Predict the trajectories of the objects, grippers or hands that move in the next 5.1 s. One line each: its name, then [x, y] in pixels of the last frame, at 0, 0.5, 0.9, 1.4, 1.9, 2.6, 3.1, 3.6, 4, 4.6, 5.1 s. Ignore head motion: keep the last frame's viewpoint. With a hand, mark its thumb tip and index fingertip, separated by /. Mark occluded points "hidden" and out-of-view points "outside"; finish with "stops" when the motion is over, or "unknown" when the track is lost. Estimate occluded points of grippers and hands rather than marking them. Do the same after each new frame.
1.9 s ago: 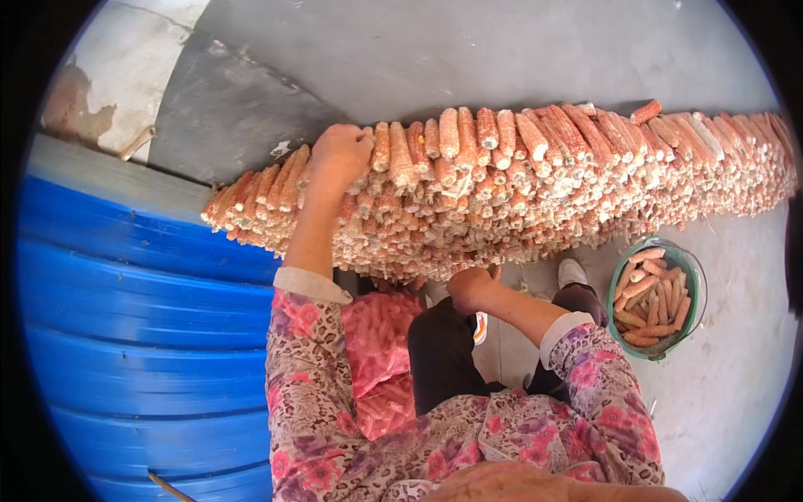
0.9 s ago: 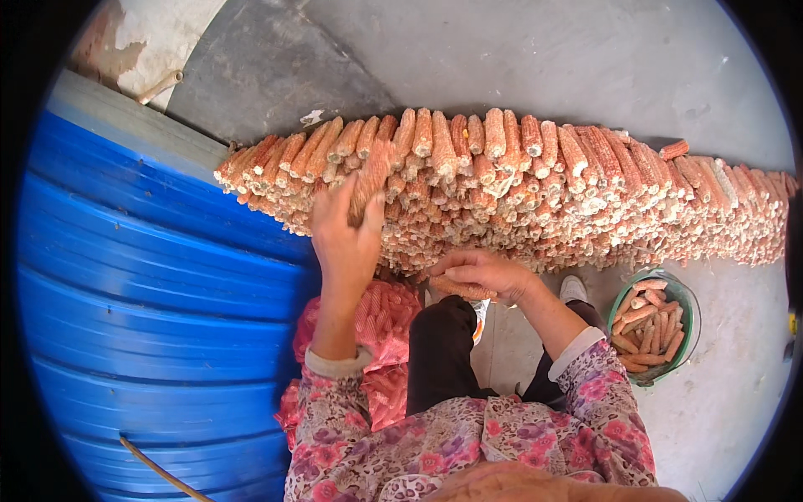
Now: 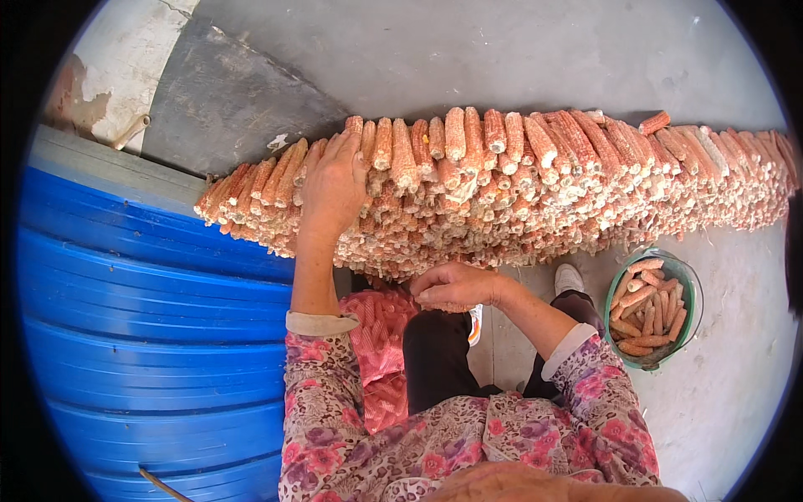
light orange corn cob: [447, 305] [446, 265] [428, 276] [303, 239] [324, 134] [333, 140] hidden hidden hidden hidden hidden
left hand: [356, 157]/[353, 133] [357, 241]/[360, 222] [440, 285]/[429, 271] [306, 243]/[271, 238] [323, 142]/[310, 125] [333, 150]/[338, 134] [318, 236]/[304, 212] [418, 306]/[411, 302] stops
right hand: [423, 297]/[417, 292] [441, 260]/[420, 236] [431, 277]/[414, 255] [418, 282]/[406, 273] [424, 293]/[413, 282] [423, 305]/[414, 296] [493, 284]/[486, 265] [644, 337]/[657, 329] [643, 311]/[666, 281] [645, 312]/[665, 290] [639, 318]/[654, 298]

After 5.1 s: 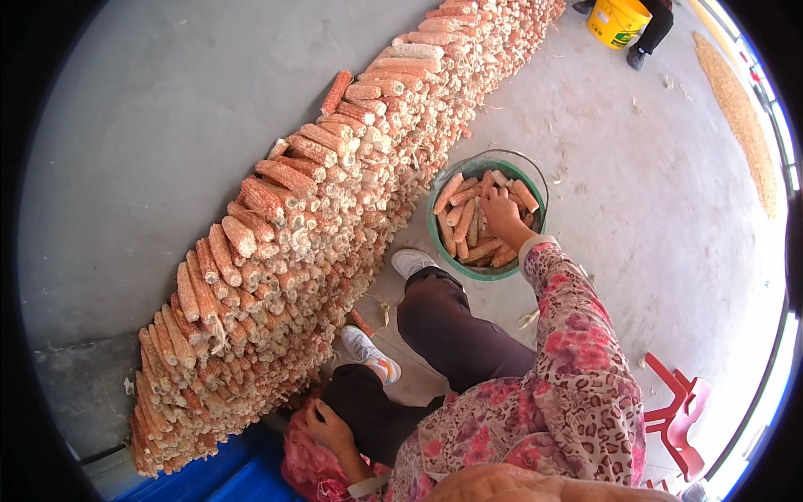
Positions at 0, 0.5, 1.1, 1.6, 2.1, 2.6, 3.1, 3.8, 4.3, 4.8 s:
white corn cob: hidden hidden hidden [511, 180] [359, 378] [360, 439] [337, 430] [162, 293] [183, 291] [189, 279]
tan corn cob: hidden hidden hidden hidden hidden [346, 426] [348, 430] [344, 343] [337, 333] [354, 320]
long curved orange corn cob: hidden hidden hidden hidden hidden [337, 443] [344, 446] [325, 348] [322, 336] [339, 323]
bunch of orange corn cobs: hidden hidden [529, 199] [502, 211] [361, 420] [336, 455] [339, 456] [312, 359] [315, 350] [330, 338]
left hand: [317, 402]/[315, 402] [319, 401]/[316, 400] [319, 397]/[317, 397] [324, 392]/[319, 390] [368, 450]/[350, 389] [324, 472]/[319, 423] [332, 467]/[323, 421] [303, 371]/[322, 320] [306, 358]/[331, 316] [320, 345]/[340, 302]
right hand: [491, 227]/[487, 200] [494, 228]/[492, 210] [500, 223]/[505, 206] [548, 187]/[525, 180] [378, 386]/[364, 372] [381, 450]/[371, 436] [364, 459]/[343, 434] [165, 307]/[143, 302] [171, 300]/[170, 290] [191, 298]/[187, 270]

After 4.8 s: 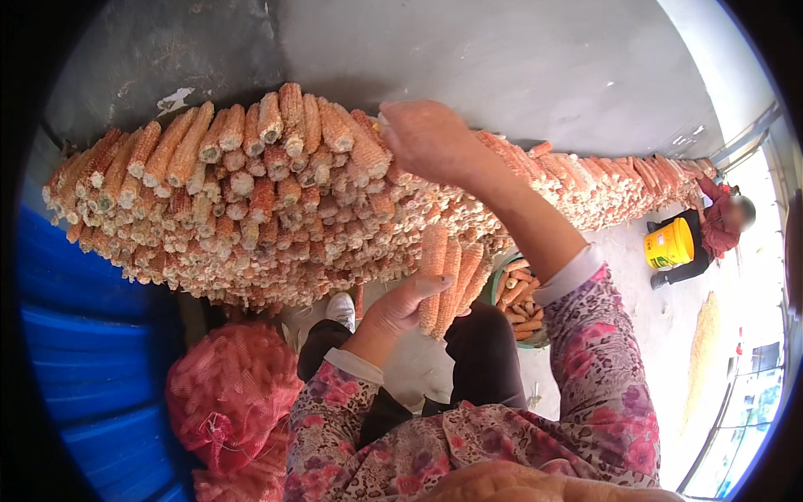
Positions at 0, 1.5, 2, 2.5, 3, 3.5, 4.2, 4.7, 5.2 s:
tan corn cob: [476, 284] [455, 125] [435, 123] stops
long curved orange corn cob: [465, 276] [452, 266] [447, 267] [449, 271] [448, 265] [508, 108] [484, 225] [451, 220] [512, 136]
bunch of orange corn cobs: [440, 281] [421, 274] [422, 274] [422, 276] [415, 268] [429, 265] [432, 263] [420, 257] [441, 266]
left hand: [447, 279]/[465, 263] [424, 265]/[454, 248] [422, 259]/[453, 246] [422, 261]/[452, 249] [384, 259]/[447, 238] [414, 257]/[449, 247] [420, 262]/[455, 249] [401, 265]/[431, 237] [432, 269]/[466, 252]
right hand: [386, 133]/[392, 115] [464, 135]/[469, 119] [451, 147]/[447, 121] [469, 135]/[470, 111] [453, 245]/[453, 220] [529, 138]/[539, 124] [479, 196]/[473, 185] [468, 242]/[456, 210] [509, 152]/[519, 137]

